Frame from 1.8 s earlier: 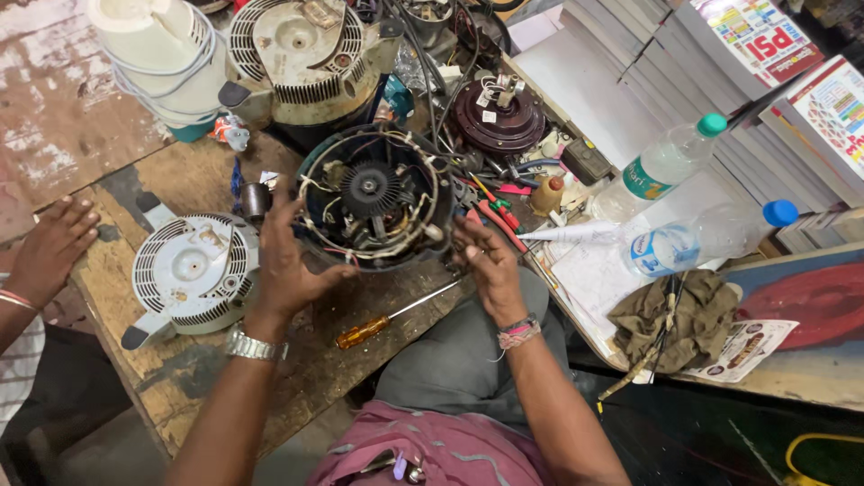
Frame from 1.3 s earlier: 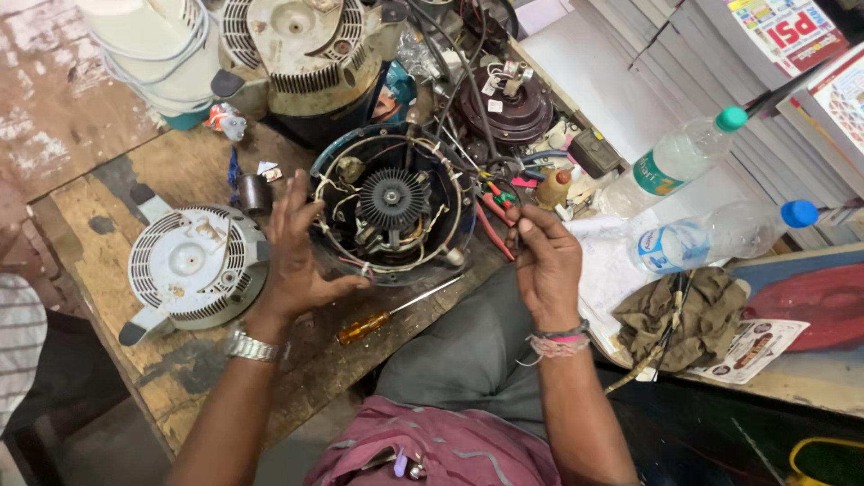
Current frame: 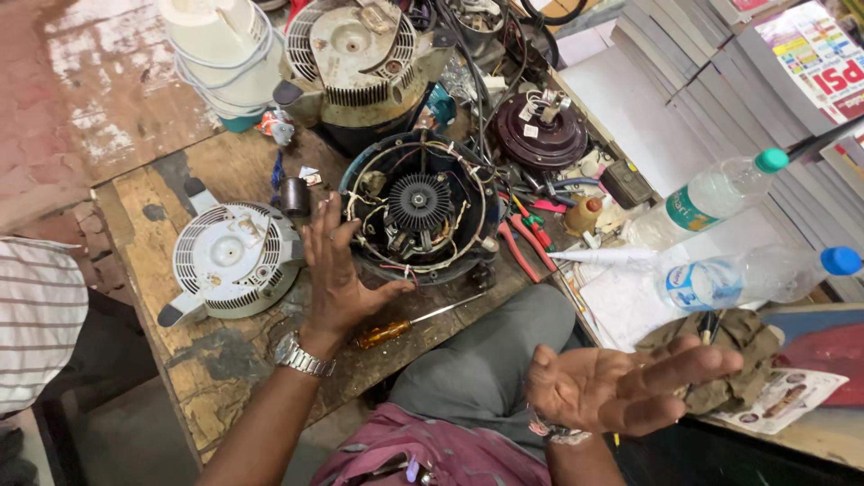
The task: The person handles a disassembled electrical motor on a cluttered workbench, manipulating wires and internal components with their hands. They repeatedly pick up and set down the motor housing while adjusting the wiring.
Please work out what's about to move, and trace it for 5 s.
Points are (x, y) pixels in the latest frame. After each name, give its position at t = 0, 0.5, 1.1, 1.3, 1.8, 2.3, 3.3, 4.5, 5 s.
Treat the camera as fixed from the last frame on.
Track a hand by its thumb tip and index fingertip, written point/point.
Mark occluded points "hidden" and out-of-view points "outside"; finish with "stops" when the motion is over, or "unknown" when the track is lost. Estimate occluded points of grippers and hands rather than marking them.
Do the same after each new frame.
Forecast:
left hand: (413, 290)/(357, 218) (414, 288)/(357, 216) (385, 174)/(397, 154) (395, 162)/(432, 149) (397, 163)/(422, 156) (400, 163)/(437, 154) (389, 153)/(401, 115) (435, 150)/(451, 129) (443, 150)/(436, 139)
right hand: (548, 347)/(680, 413) (507, 273)/(548, 265) (500, 274)/(513, 245) (503, 274)/(514, 243) (502, 273)/(510, 245) (502, 273)/(503, 252) stops

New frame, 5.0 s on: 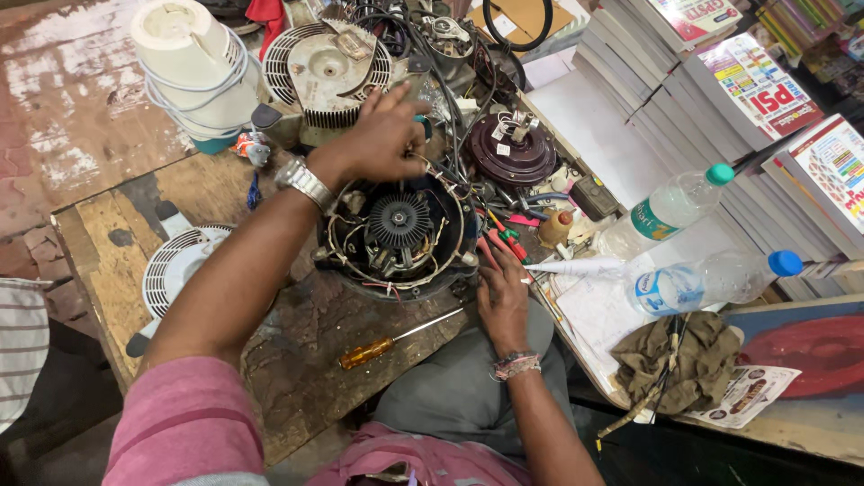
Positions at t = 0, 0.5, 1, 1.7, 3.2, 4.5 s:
left hand: (420, 169)/(412, 159) (450, 143)/(452, 136) (432, 153)/(474, 107) (295, 243)/(243, 211) (349, 177)/(347, 187) (296, 203)/(293, 190)

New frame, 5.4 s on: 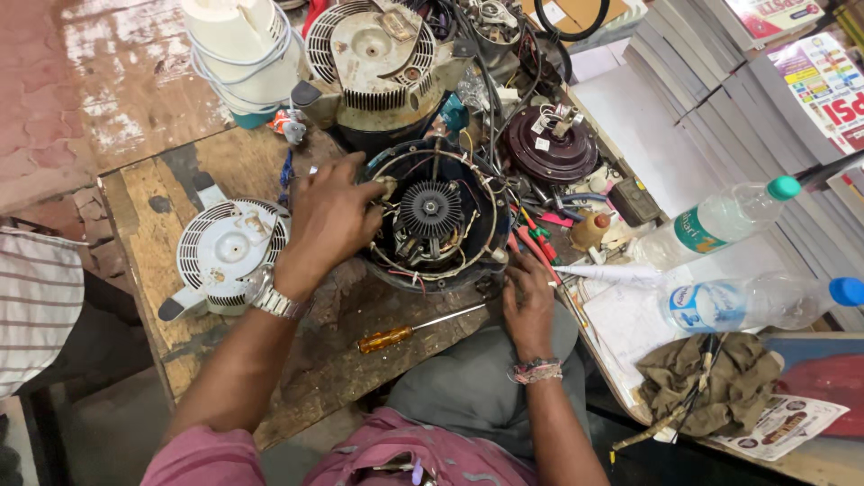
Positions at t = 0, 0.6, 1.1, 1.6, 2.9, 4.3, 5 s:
left hand: (376, 209)/(381, 188) (361, 159)/(358, 155) (220, 198)/(230, 195) (349, 211)/(343, 199) (380, 230)/(385, 220) (375, 229)/(367, 217) (382, 233)/(372, 230)

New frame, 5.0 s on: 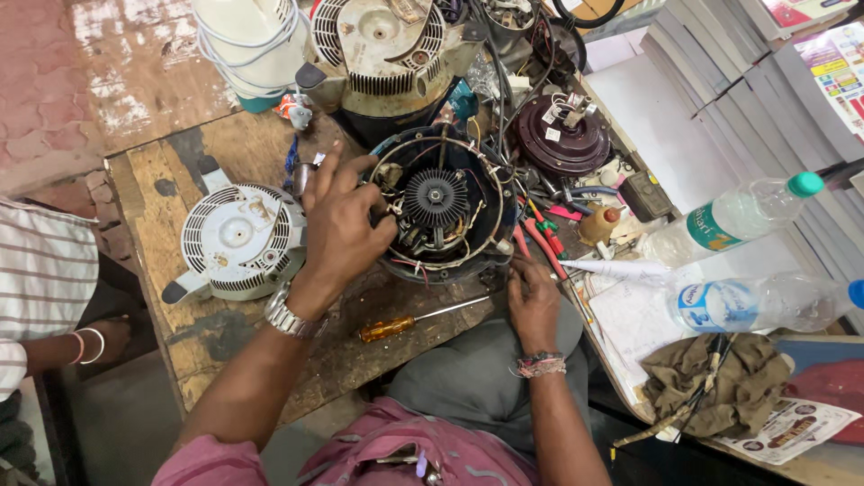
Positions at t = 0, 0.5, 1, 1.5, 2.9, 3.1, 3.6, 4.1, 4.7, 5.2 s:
dark motor housing with fan and wiring: (435, 204) (435, 204) (435, 204) (427, 202) (432, 209) (431, 209) (428, 211) (428, 209) (442, 209) (458, 202)
small black knob: (493, 278) (493, 278) (493, 278) (493, 278) (493, 278) (493, 278) (521, 301) (487, 299) (502, 294) (501, 279)
left hand: (386, 221)/(377, 217) (381, 209)/(376, 207) (388, 197)/(382, 194) (366, 179)/(362, 175) (363, 224)/(382, 224) (363, 223)/(382, 220) (345, 236)/(381, 223) (331, 205)/(352, 191) (369, 237)/(389, 252) (418, 264)/(430, 247)
right hand: (512, 274)/(514, 261) (513, 272)/(515, 262) (512, 273)/(514, 262) (513, 272)/(514, 263) (548, 230)/(625, 200) (628, 216)/(607, 171) (501, 285)/(505, 286) (466, 300)/(475, 285) (483, 295)/(490, 274) (508, 269)/(518, 244)

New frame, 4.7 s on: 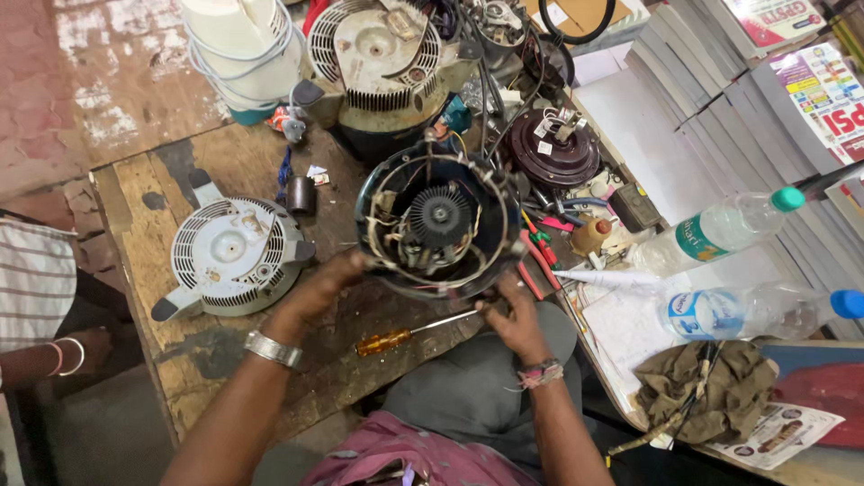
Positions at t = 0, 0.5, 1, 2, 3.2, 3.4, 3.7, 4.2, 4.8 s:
left hand: (364, 251)/(384, 264) (415, 277)/(425, 259) (376, 238)/(362, 227) (436, 292)/(423, 273) (362, 240)/(351, 180) (376, 238)/(373, 217) (381, 220)/(382, 209) (385, 217)/(390, 202) (438, 245)/(425, 172)
right hand: (478, 306)/(484, 285) (502, 280)/(511, 255) (514, 273)/(520, 250) (508, 273)/(513, 252) stops

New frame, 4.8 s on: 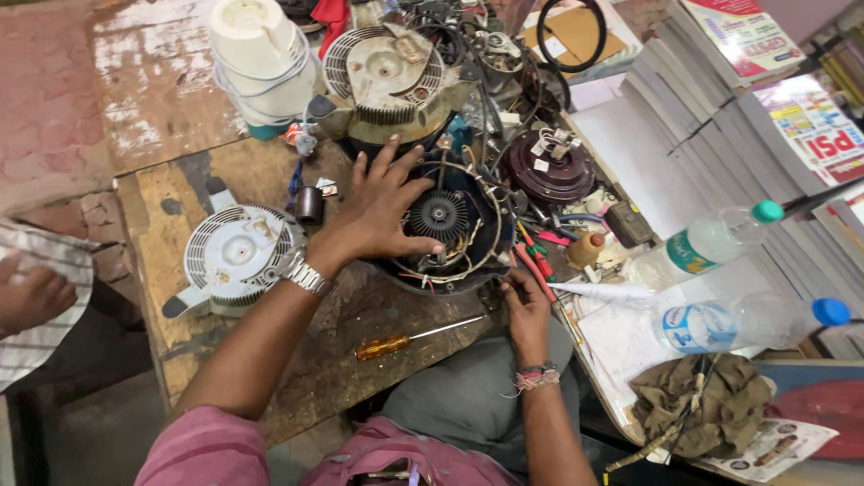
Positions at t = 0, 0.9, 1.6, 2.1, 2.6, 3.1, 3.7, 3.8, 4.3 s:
left hand: (438, 253)/(427, 185) (389, 205)/(408, 163) (420, 226)/(425, 160) (439, 255)/(434, 181) (428, 229)/(425, 166) (421, 240)/(433, 170) (411, 231)/(423, 205) (414, 237)/(414, 213) (440, 247)/(415, 212)
right hand: (504, 279)/(507, 264) (594, 287)/(549, 258) (564, 277)/(532, 258) (562, 314)/(520, 299) (515, 317)/(499, 302) stops

